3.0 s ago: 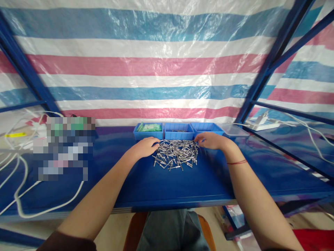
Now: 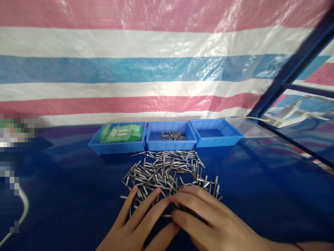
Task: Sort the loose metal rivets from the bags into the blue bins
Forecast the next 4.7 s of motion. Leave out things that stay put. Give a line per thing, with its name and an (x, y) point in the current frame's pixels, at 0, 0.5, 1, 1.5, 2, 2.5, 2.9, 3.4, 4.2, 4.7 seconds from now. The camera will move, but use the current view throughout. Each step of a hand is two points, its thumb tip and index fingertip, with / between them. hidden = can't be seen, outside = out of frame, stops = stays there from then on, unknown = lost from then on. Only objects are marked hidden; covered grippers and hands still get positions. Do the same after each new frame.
pile of loose metal rivets: (168, 178) (155, 211) outside stops
silver metal rivet: hidden hidden hidden (150, 182) (153, 185) (210, 120) hidden hidden hidden hidden
right hand: (183, 224)/(171, 218) (184, 195)/(174, 185) (187, 175)/(180, 177) (151, 200)/(152, 189) (163, 201)/(162, 193) (213, 126)/(209, 129) (210, 133)/(205, 129) (193, 166)/(186, 168) (187, 199)/(186, 202) (193, 207)/(195, 216)

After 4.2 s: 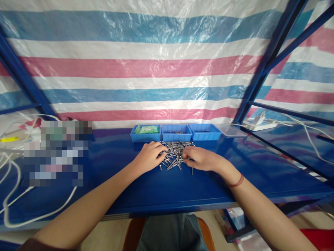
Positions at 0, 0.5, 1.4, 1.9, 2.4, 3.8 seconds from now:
silver metal rivet: hidden (185, 161) (175, 148) (175, 147) (180, 121) hidden
left hand: (166, 154)/(168, 152) (167, 156)/(169, 155) (173, 150)/(173, 149) (172, 149)/(174, 150) (162, 149)/(166, 147) (163, 143)/(163, 147)
right hand: (186, 161)/(186, 163) (189, 163)/(190, 167) (178, 149)/(179, 149) (179, 152)/(177, 147) (183, 126)/(180, 124) (165, 146)/(163, 147)

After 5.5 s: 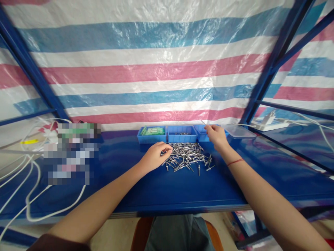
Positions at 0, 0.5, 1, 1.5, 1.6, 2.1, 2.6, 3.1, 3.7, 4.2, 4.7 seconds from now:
silver metal rivet: hidden (180, 149) (180, 144) (178, 135) (178, 135) (178, 135) (186, 130) hidden hidden hidden hidden
silver metal rivet: hidden hidden hidden hidden hidden hidden hidden hidden (183, 141) (179, 135) (179, 136)
left hand: (172, 151)/(173, 152) (172, 156)/(172, 158) (179, 149)/(180, 147) (177, 136)/(176, 136) (176, 136)/(176, 136) (175, 136)/(176, 134) (179, 142)/(180, 137) (177, 152)/(179, 152) (176, 148)/(177, 150) (176, 138)/(176, 140) (178, 140)/(177, 139)
right hand: (203, 124)/(202, 132) (179, 152)/(180, 151) (180, 146)/(179, 148) (179, 136)/(179, 138) (179, 137)/(179, 139) (179, 136)/(179, 141) (187, 130)/(187, 131) (202, 128)/(202, 121) (185, 142)/(182, 143) (182, 134)/(181, 135) (180, 137)/(180, 137)

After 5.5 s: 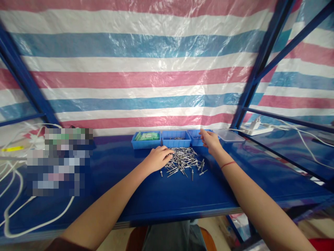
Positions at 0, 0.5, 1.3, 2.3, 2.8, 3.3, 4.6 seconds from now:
silver metal rivet: hidden hidden hidden hidden hidden (179, 153) (174, 144)
left hand: (172, 156)/(175, 153) (175, 154)/(175, 155) (171, 145)/(171, 144) (179, 162)/(180, 160) (171, 159)/(175, 159) (174, 155)/(174, 158) (174, 150)/(173, 142)
right hand: (200, 129)/(199, 134) (179, 147)/(179, 149) (176, 147)/(175, 148) (189, 135)/(187, 134) (184, 152)/(181, 154) (185, 156)/(179, 156) (179, 144)/(177, 148)

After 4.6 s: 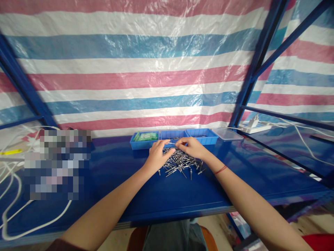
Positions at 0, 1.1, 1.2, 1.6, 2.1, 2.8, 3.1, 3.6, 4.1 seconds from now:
silver metal rivet: hidden (178, 147) (174, 147) (172, 145) (173, 141) (189, 128) hidden hidden hidden
left hand: (173, 149)/(171, 142) (172, 151)/(172, 152) (171, 151)/(172, 150) (171, 148)/(172, 148) (171, 143)/(170, 139) (174, 150)/(175, 145) (172, 158)/(174, 153) (171, 151)/(172, 151) (171, 147)/(172, 146)
right hand: (177, 144)/(175, 148) (181, 146)/(179, 149) (178, 150)/(176, 151) (173, 146)/(172, 147) (175, 144)/(175, 145) (190, 129)/(189, 130) (202, 129)/(202, 127) (189, 135)/(186, 136) (172, 145)/(171, 146)

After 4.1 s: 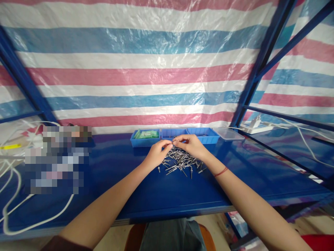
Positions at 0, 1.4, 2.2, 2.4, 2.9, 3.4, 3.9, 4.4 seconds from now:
silver metal rivet: hidden hidden (182, 147) (176, 148) (172, 144) (172, 143) (186, 129) hidden
left hand: (172, 146)/(173, 145) (156, 168)/(154, 159) (164, 152)/(166, 154) (166, 147)/(167, 148) (170, 146)/(169, 146) (171, 145)/(170, 143) (174, 152)/(173, 149) (172, 160)/(174, 161)
right hand: (173, 143)/(172, 144) (195, 164)/(191, 157) (184, 152)/(182, 149) (177, 153)/(176, 149) (173, 144)/(172, 144) (174, 143)/(171, 143) (185, 131)/(184, 136) (189, 131)/(188, 135)

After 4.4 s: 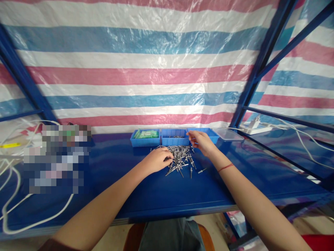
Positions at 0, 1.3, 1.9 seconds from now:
left hand: (172, 160)/(174, 161) (170, 146)/(170, 147) (170, 145)/(169, 144)
right hand: (189, 131)/(187, 135) (174, 141)/(175, 144) (173, 144)/(173, 144)

